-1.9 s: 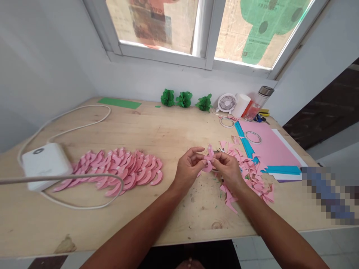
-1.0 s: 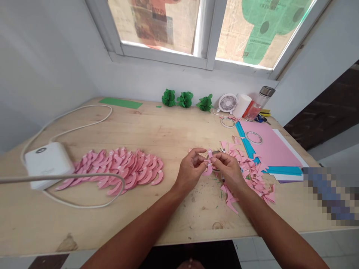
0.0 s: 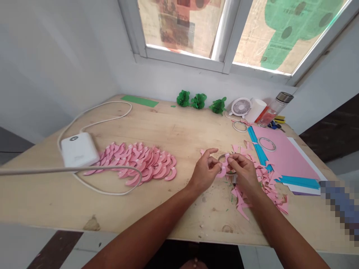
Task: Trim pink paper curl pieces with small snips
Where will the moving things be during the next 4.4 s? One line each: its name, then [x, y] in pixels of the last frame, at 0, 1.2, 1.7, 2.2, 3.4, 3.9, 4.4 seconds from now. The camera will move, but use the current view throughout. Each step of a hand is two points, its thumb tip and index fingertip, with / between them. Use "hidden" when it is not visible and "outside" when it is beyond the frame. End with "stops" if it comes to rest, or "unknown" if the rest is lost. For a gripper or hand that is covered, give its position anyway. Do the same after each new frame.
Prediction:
pink paper curl piece: [223, 169] [172, 174] stops
pink paper curl strip: hidden hidden hidden [198, 166] [213, 166] stops
right hand: [228, 159]/[227, 160] [165, 143]/[163, 146] [207, 151]/[205, 149] [202, 157]/[203, 155] [221, 146]/[220, 147] [237, 154]/[233, 153] [236, 154]/[234, 155]

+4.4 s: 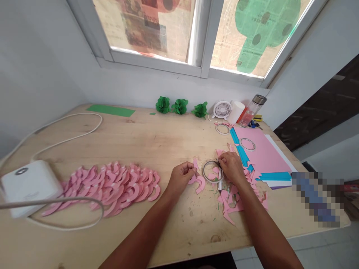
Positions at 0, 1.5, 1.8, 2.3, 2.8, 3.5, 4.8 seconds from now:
pink paper curl strip: [199, 179] [216, 171] [212, 171] [205, 174] [207, 174] [205, 174] [203, 173]
left hand: [198, 169]/[196, 173] [214, 173]/[217, 177] [210, 166]/[210, 169] [211, 165]/[210, 169] [211, 165]/[210, 167] [204, 161]/[204, 161] [203, 160]/[203, 161]
right hand: [220, 160]/[219, 161] [220, 158]/[218, 160] [222, 155]/[220, 156] [217, 161]/[213, 159] [215, 164]/[209, 160] [209, 167]/[202, 159] [207, 168]/[201, 156]

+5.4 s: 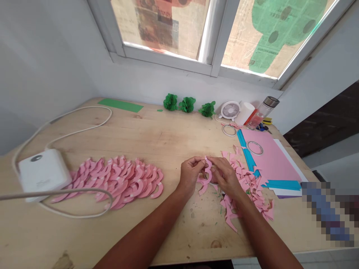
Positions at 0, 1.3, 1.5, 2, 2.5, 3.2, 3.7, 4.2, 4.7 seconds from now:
pink paper curl strip: [208, 175] [208, 175] [208, 175] [207, 175] [207, 175] [210, 178] [213, 181] [215, 178] [209, 173]
left hand: [208, 162]/[207, 163] [208, 163]/[207, 163] [208, 163]/[207, 163] [207, 162]/[207, 162] [207, 163]/[207, 164] [215, 167]/[212, 169] [216, 170]/[214, 172] [218, 174]/[217, 173] [211, 166]/[209, 166]
right hand: [213, 170]/[207, 157] [214, 169]/[207, 159] [214, 168]/[207, 159] [214, 169]/[207, 160] [216, 168]/[208, 159] [215, 167]/[212, 166] [215, 165]/[217, 169] [220, 162]/[220, 166] [228, 160]/[225, 157]

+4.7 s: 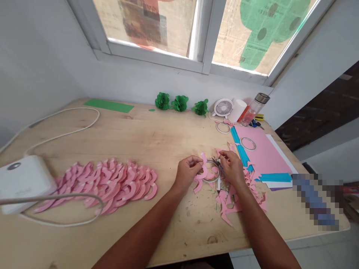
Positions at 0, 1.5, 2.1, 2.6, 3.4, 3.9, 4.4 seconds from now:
pink paper curl strip: [203, 171] [205, 172] [212, 176] [212, 175] [203, 167] stops
left hand: [204, 164]/[203, 164] [206, 165]/[204, 165] [212, 174]/[214, 176] [213, 173]/[214, 174] [205, 161]/[203, 160] [206, 163]/[205, 163] [205, 162]/[204, 163]
right hand: [222, 157]/[219, 154] [217, 159]/[216, 161] [217, 160]/[216, 162] [219, 157]/[218, 158] [212, 163]/[206, 159] [213, 162]/[208, 157] [211, 164]/[205, 162]

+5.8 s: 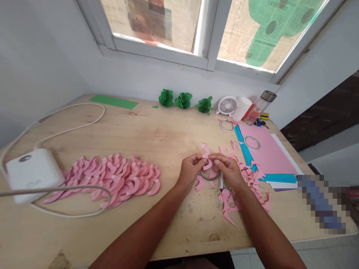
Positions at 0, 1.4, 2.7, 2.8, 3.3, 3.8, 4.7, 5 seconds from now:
pink paper curl strip: [207, 160] [205, 159] [209, 160] [209, 160] [214, 158] [204, 152] [206, 152] [209, 154]
left hand: [209, 160]/[208, 162] [207, 162]/[206, 164] [211, 165]/[208, 168] [211, 165]/[209, 168] [214, 168]/[214, 168] [207, 159]/[206, 160] [208, 160]/[207, 162] [210, 163]/[209, 163]
right hand: [215, 161]/[208, 159] [212, 163]/[206, 160] [212, 163]/[212, 166] [213, 163]/[212, 166] [217, 160]/[216, 164] [224, 157]/[221, 156] [222, 163]/[218, 159] [221, 163]/[218, 157]

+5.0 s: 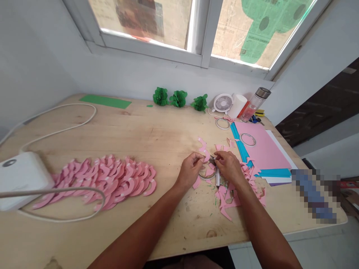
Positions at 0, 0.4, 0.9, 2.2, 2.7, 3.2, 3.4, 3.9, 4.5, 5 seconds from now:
pink paper curl strip: [204, 152] [209, 155] [204, 152] [198, 150] stops
right hand: [217, 161]/[214, 155] [216, 161]/[213, 156] [216, 160]/[214, 154] [213, 159]/[211, 159] [211, 160]/[209, 161] stops

